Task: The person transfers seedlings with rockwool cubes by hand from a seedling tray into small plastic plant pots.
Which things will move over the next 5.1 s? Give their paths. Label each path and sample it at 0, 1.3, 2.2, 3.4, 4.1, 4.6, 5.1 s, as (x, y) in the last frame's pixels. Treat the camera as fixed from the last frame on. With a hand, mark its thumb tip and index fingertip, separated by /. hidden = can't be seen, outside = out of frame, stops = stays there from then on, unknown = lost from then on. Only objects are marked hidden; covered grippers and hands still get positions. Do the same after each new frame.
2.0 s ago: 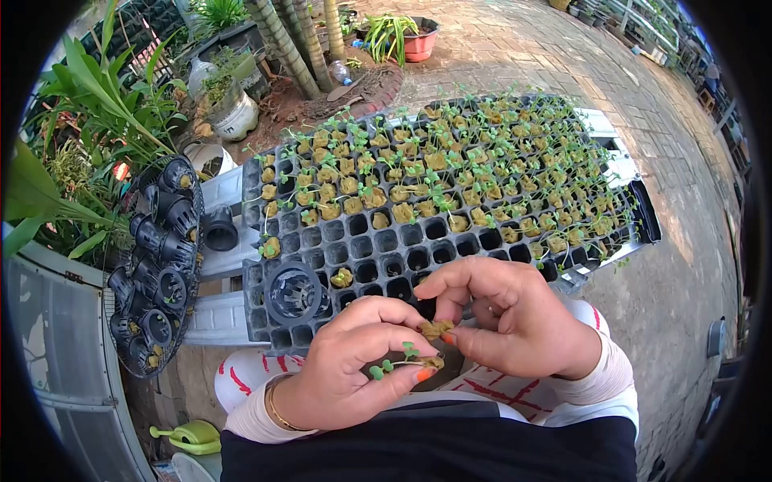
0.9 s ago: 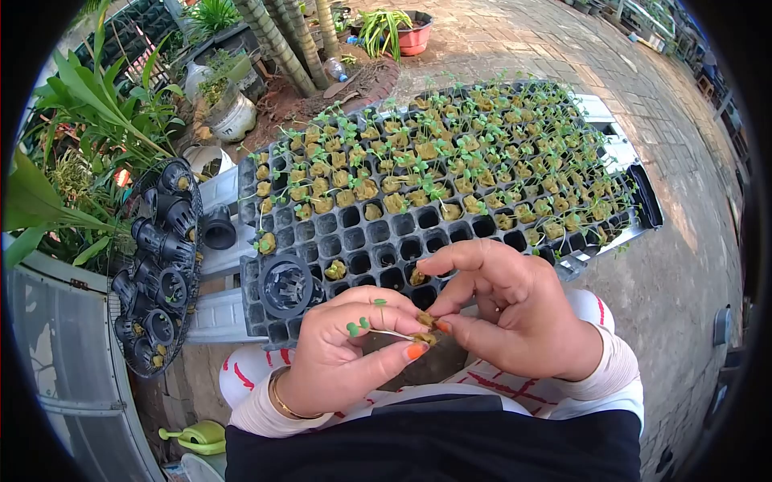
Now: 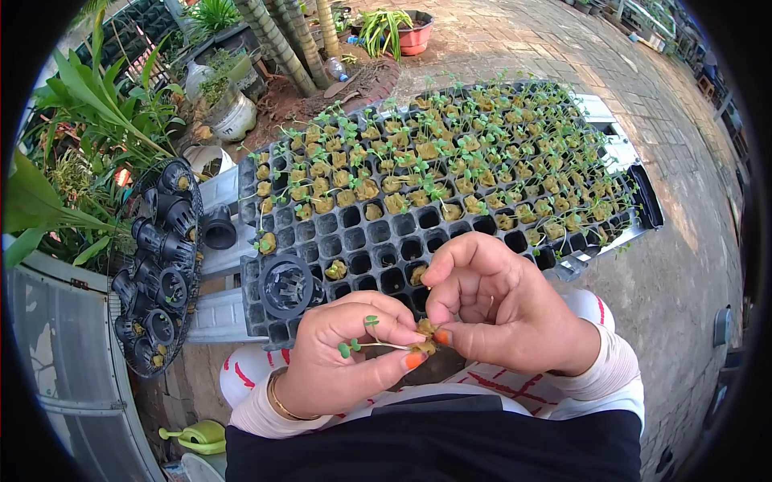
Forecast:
long-stemmed seedling in rockwool cube: (425, 343) (425, 328) (429, 326) (443, 293) (433, 284) (454, 267) (479, 245)
left hand: (414, 362)/(417, 344) (429, 350)/(404, 324) (428, 350)/(416, 330) (425, 331)/(435, 303) (374, 328)/(427, 288) (428, 352)/(435, 287) (433, 336)/(451, 312)
right hand: (443, 342)/(427, 277) (452, 341)/(441, 259) (451, 329)/(444, 234) (460, 302)/(475, 265) (463, 290)/(462, 256) (476, 285)/(507, 179) (495, 261)/(511, 158)

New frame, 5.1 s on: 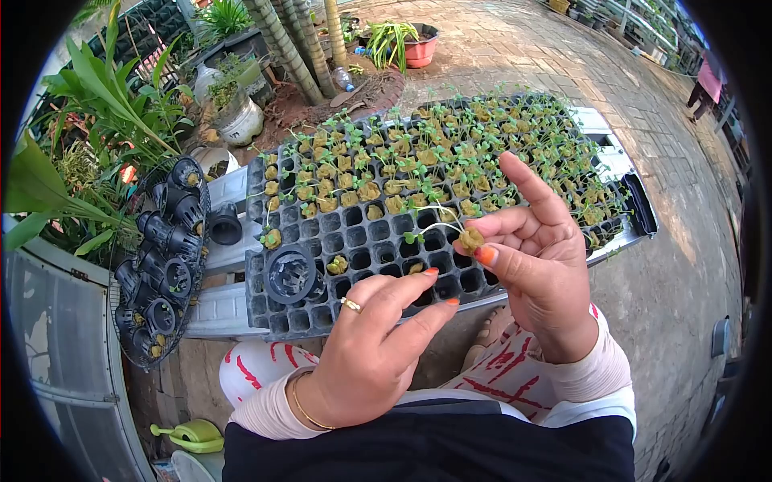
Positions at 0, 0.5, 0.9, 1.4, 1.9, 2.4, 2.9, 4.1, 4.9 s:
long-stemmed seedling in rockwool cube: (470, 240) (460, 246) (440, 256) (409, 275) (409, 279) (407, 278) (400, 281) (396, 281) (376, 285)
black plastic net pot: (291, 274) (291, 274) (287, 259) (322, 266) (318, 264) (314, 262) (328, 267) (356, 277) (355, 274)
left hand: (427, 326)/(443, 301) (325, 317)/(295, 235) (239, 263)/(274, 218) (259, 253)/(324, 227) (255, 257)/(313, 223) (262, 262)/(309, 219) (303, 278)/(314, 216) (352, 305)/(326, 217) (361, 304)/(333, 210)
right hand: (485, 254)/(502, 161) (475, 257)/(502, 160) (458, 276)/(499, 166) (432, 289)/(453, 214) (435, 291)/(431, 242) (444, 285)/(423, 238) (433, 288)/(411, 224) (427, 285)/(473, 159) (414, 289)/(423, 177)

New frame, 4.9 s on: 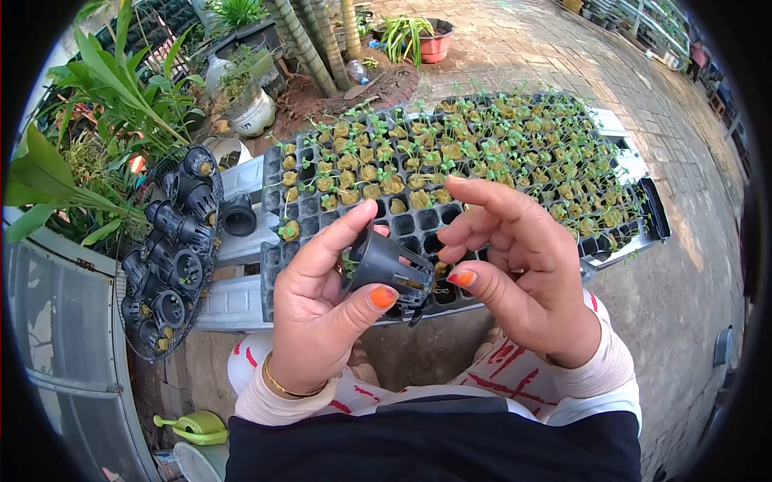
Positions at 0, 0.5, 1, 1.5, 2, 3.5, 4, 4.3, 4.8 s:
long-stemmed seedling in rockwool cube: (409, 282) (429, 249) (429, 253) (427, 258) (430, 249) (129, 214) hidden hidden hidden
black plastic net pot: (388, 270) (431, 218) (435, 219) (433, 222) (435, 218) (116, 199) hidden hidden hidden
left hand: (395, 301)/(364, 202) (372, 271)/(365, 181) (410, 273)/(426, 244) (415, 272)/(428, 247) (405, 268)/(429, 242) (232, 251)/(240, 250) (257, 267)/(244, 232) (253, 260)/(242, 230) (258, 255)/(261, 242)
right hand: (448, 286)/(462, 171) (449, 246)/(432, 153) (455, 257)/(433, 157) (450, 257)/(433, 159) (452, 244)/(435, 160) (111, 206)/(123, 187) (137, 228)/(146, 207) (136, 229)/(146, 210) (146, 170)/(187, 177)

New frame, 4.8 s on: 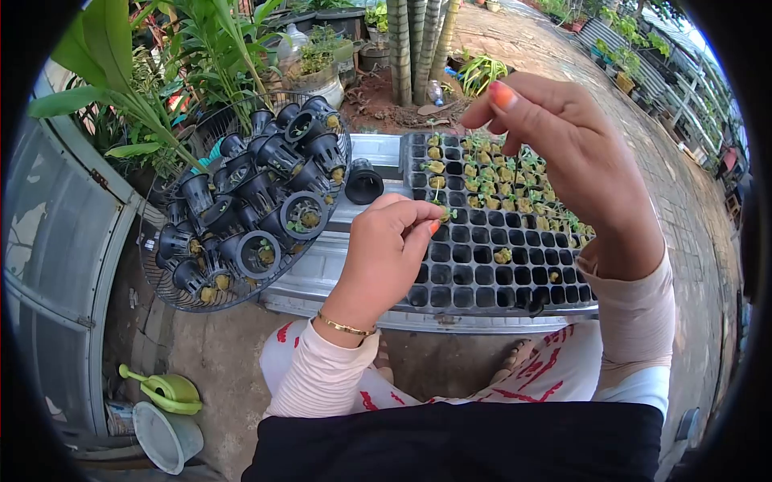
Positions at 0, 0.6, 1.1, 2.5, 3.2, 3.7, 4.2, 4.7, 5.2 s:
thin wooden stick: hidden (630, 230) (632, 244) (581, 234) (518, 210) (474, 192) (460, 193) (456, 193) (451, 201)
left hand: (430, 226)/(438, 214) (533, 238)/(539, 219) (542, 276)/(549, 245) (429, 225)/(432, 203) (413, 221)/(415, 214) (405, 213)/(416, 201) (410, 207)/(415, 202) (425, 219)/(428, 201) (430, 225)/(426, 212)
right hand: (493, 97)/(476, 126) (666, 226)/(648, 225) (668, 236)/(656, 237) (612, 226)/(600, 222) (537, 208)/(533, 200) (491, 183)/(484, 178) (474, 177)/(468, 175) (465, 181)/(458, 177) (459, 188)/(452, 189)

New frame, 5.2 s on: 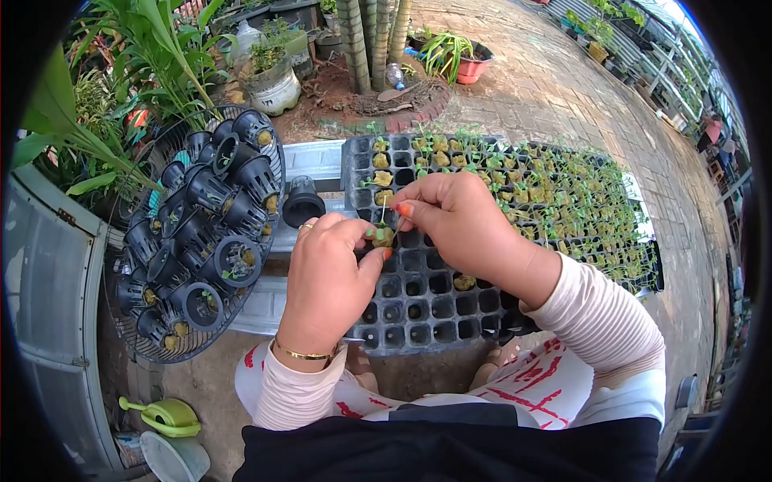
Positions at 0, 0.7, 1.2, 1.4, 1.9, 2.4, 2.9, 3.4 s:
short seedling in rockwool cube: (382, 237) (465, 271) (473, 274) (467, 273) (479, 284) (510, 319) (521, 328) (518, 321)
thin wooden stick: (398, 224) (518, 272) (587, 310) hidden hidden hidden hidden hidden
left hand: (376, 254)/(370, 240) (465, 291)/(459, 257) (482, 297)/(467, 258) (478, 295)/(457, 254) (484, 307)/(475, 264) (504, 334)/(513, 300) (515, 347)/(527, 308) (522, 342)/(523, 301)
right hand: (406, 209)/(399, 208) (535, 259)/(516, 246) (594, 263)/(574, 277) (562, 324)/(549, 307) (549, 364)/(542, 337) (557, 342)/(566, 321) (540, 339)/(550, 312) (539, 321)/(532, 310)

